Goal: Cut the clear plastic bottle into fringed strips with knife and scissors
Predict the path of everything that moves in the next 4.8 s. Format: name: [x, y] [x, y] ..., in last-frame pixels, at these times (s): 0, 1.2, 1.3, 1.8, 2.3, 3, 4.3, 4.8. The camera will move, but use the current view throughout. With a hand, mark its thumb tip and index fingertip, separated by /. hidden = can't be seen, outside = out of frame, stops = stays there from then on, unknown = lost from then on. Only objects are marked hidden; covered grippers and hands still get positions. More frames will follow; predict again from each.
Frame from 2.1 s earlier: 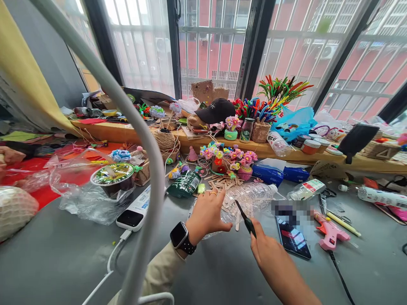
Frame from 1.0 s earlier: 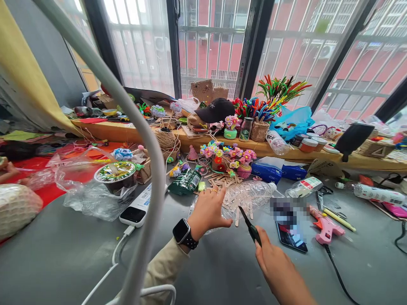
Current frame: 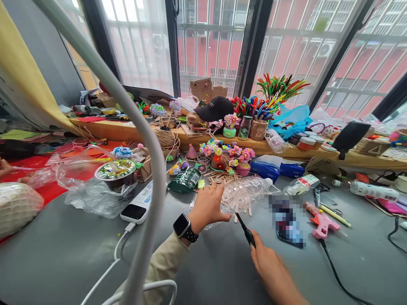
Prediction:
dark green utility knife: [249, 236] [250, 230] [248, 229] [247, 229] [243, 226] [247, 218] [244, 223] [243, 225]
clear plastic bottle: [240, 194] [235, 201] [235, 201] [235, 200] stops
left hand: [230, 218]/[224, 186] [231, 217]/[217, 194] [231, 217]/[218, 194] [230, 217]/[218, 194] [232, 216]/[218, 193] [235, 229]/[220, 191] [229, 227]/[218, 192] [228, 224]/[217, 191]
right hand: [255, 248]/[250, 236] [260, 242]/[253, 229] [259, 241]/[251, 228] [254, 242]/[249, 228] [252, 239]/[247, 226] [256, 226]/[249, 225] [255, 230]/[247, 230] [253, 231]/[245, 228]

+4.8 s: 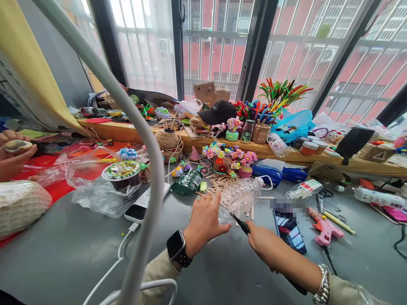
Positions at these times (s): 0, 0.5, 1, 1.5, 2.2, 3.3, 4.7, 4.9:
dark green utility knife: [245, 227] [245, 218] [243, 217] [243, 223] [247, 217] [244, 209] [244, 221] [248, 220]
left hand: [230, 226]/[220, 192] [229, 219]/[212, 193] [224, 230]/[212, 196] [223, 229]/[213, 196] [223, 213]/[211, 199] [226, 223]/[212, 197] [223, 212]/[209, 195] [222, 207]/[210, 196]
right hand: [255, 233]/[247, 231] [255, 228]/[252, 232] [251, 226]/[250, 231] [254, 232]/[246, 230] [259, 225]/[255, 230] [253, 220]/[249, 223] [253, 228]/[246, 224] [259, 227]/[251, 226]

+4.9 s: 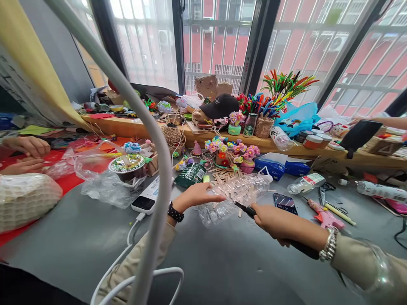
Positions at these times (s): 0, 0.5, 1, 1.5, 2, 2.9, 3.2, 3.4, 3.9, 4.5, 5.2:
dark green utility knife: [250, 211] [248, 208] [245, 213] [247, 206] [245, 203] [245, 212] [245, 213] [245, 216] [258, 227] [278, 231] [275, 198]
clear plastic bottle: [236, 195] [237, 191] [237, 191] [236, 192] [236, 188] [245, 189] [256, 191] stops
clear plastic bottle base: hidden hidden hidden hidden hidden [216, 206] [207, 198] [206, 194] [204, 195] [207, 195] [211, 206]
left hand: [225, 198]/[213, 189] [224, 221]/[217, 185] [224, 218]/[217, 187] [222, 206]/[211, 188] [220, 218]/[214, 184] [216, 208]/[208, 187] [209, 201]/[202, 183] [201, 199]/[200, 185] [209, 208]/[197, 182] [209, 208]/[196, 187] [215, 220]/[205, 191]
right hand: [260, 217]/[253, 217] [258, 215]/[251, 215] [252, 219]/[247, 219] [256, 214]/[251, 216] [253, 211]/[248, 213] [250, 218]/[246, 210] [249, 220]/[246, 213] [249, 222]/[245, 215] [258, 231]/[254, 227] [274, 232]/[271, 204] [269, 196]/[278, 170]

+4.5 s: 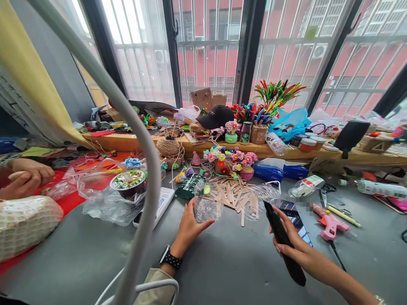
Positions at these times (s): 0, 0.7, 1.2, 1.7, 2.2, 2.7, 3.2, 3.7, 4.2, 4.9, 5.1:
dark green utility knife: [282, 238] [274, 204] [262, 191] [282, 192] [305, 192] [276, 198] [280, 202] [284, 215] [277, 217] [259, 206] [259, 208]
clear plastic bottle: [259, 198] [259, 198] [256, 199] [265, 181] [274, 161] [235, 176] [180, 169] [175, 165] [174, 169] stops
clear plastic bottle base: [209, 206] [213, 217] [216, 216] [233, 225] [240, 220] [240, 220] [240, 220] [240, 220] [240, 220] [236, 217] [230, 217]
left hand: [212, 219]/[198, 198] [218, 231]/[206, 202] [219, 231]/[207, 200] [236, 242]/[224, 203] [228, 225]/[209, 184] [214, 196]/[203, 166] [183, 184]/[162, 176] [179, 177]/[165, 164] [210, 207]/[200, 183] [218, 217]/[226, 199] [213, 213]/[223, 195]
right hand: [278, 239]/[273, 210] [269, 203]/[276, 176] [263, 195]/[270, 169] unknown

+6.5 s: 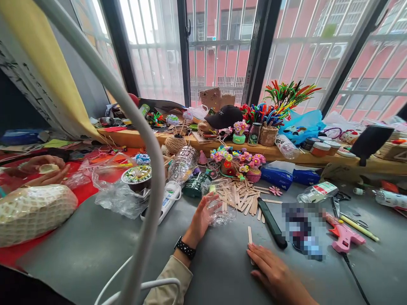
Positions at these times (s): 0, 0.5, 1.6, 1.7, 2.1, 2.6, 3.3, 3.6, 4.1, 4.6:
clear plastic bottle base: [221, 206] [223, 207] [237, 190] [237, 190] [237, 191] [221, 177] [226, 181] stops
wooden craft stick: [250, 236] [256, 230] [247, 200] [247, 200] [230, 230] [215, 256] [242, 187] [236, 183] stops
left hand: [204, 196]/[215, 194] [210, 200]/[216, 192] [223, 192]/[228, 180] [223, 192]/[228, 180] [225, 193]/[229, 181] [210, 182]/[213, 178] [210, 182]/[220, 178] [206, 181]/[218, 180] [211, 181]/[222, 179] [210, 182]/[222, 181]
right hand: [254, 273]/[244, 253] [259, 224]/[255, 219] [254, 185]/[258, 172] [253, 185]/[257, 172] [252, 182]/[252, 170] [222, 260]/[214, 251] [243, 187]/[240, 190] [238, 184]/[237, 186] [241, 186]/[243, 186] [240, 185]/[244, 182]

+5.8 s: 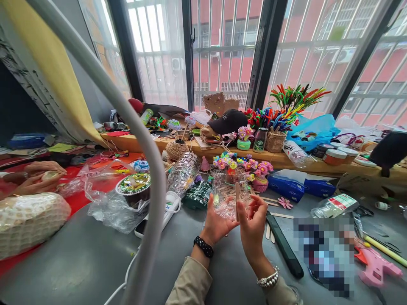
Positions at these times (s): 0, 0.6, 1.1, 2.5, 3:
wooden craft stick: [238, 199] [244, 195] [245, 197] [247, 195] [249, 194]
right hand: [240, 202]/[250, 197] [246, 197]/[248, 193] [247, 196]/[249, 194] [249, 202]/[251, 203] [248, 201]/[246, 207]

